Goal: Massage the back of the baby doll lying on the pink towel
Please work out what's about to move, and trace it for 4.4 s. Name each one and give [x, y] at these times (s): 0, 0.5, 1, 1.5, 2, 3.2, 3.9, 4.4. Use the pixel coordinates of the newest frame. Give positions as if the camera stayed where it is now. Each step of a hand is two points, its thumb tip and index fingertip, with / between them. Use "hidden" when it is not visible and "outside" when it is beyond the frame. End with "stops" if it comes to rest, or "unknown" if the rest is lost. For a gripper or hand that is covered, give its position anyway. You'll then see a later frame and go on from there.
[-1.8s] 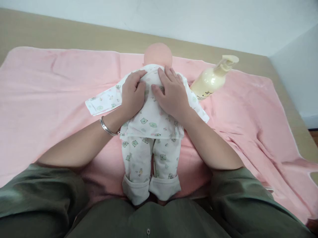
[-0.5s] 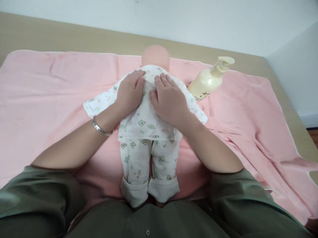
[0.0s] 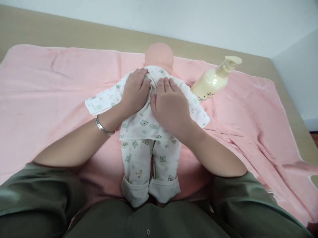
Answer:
left hand: [153, 77]/[151, 71] [156, 84]/[155, 72] [152, 80]/[152, 73] [155, 86]/[155, 74] [155, 80]/[154, 74] [155, 84]/[152, 73] [153, 82]/[150, 73] [151, 82]/[152, 74]
right hand: [154, 92]/[160, 77] [159, 82]/[164, 68] [158, 85]/[159, 69] [158, 84]/[161, 68] [157, 89]/[162, 78] [159, 90]/[162, 78] [158, 86]/[154, 71] [155, 87]/[148, 73]

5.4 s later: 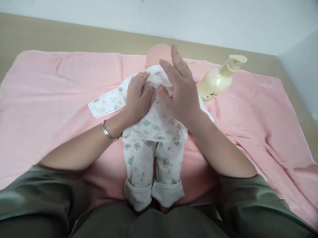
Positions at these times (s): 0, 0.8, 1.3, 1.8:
left hand: [151, 84]/[152, 75] [157, 84]/[146, 63] [199, 30]/[211, 47] [206, 23]/[235, 35]

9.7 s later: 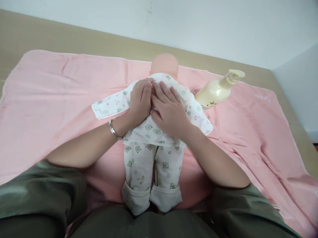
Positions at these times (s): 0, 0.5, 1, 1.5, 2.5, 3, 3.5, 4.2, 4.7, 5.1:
left hand: [149, 82]/[156, 83] [147, 84]/[155, 83] [147, 87]/[155, 83] [148, 91]/[155, 83] [154, 92]/[159, 80] [159, 95]/[162, 81] [160, 98]/[162, 83] [158, 97]/[160, 80] [158, 94]/[159, 80] unknown
right hand: [154, 107]/[148, 89] [152, 112]/[147, 94] [153, 109]/[154, 89] [162, 98]/[166, 80] [162, 100]/[166, 84] [164, 94]/[169, 79] [165, 93]/[169, 79] [165, 98]/[169, 79] [166, 96]/[166, 83] [165, 98]/[165, 85]

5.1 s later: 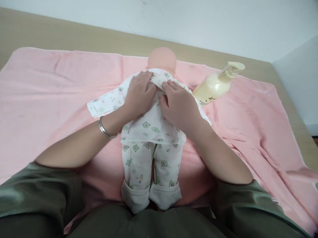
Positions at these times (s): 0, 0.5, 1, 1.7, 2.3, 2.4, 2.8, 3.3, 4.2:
right hand: [163, 94]/[162, 81] [164, 89]/[164, 75] [164, 91]/[164, 78] [161, 90]/[163, 74] [163, 90]/[164, 75] [163, 90]/[164, 75] [163, 89]/[164, 74] [158, 98]/[154, 80] [163, 88]/[168, 75]

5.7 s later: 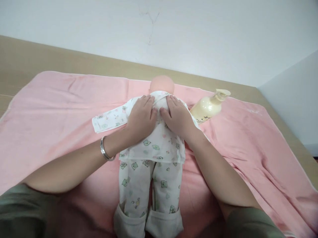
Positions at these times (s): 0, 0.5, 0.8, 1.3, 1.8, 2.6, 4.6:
right hand: [162, 106]/[167, 95] [161, 112]/[164, 100] [162, 109]/[167, 95] [163, 105]/[165, 95] [157, 114]/[159, 100] [159, 111]/[155, 92] [202, 79]/[201, 81]

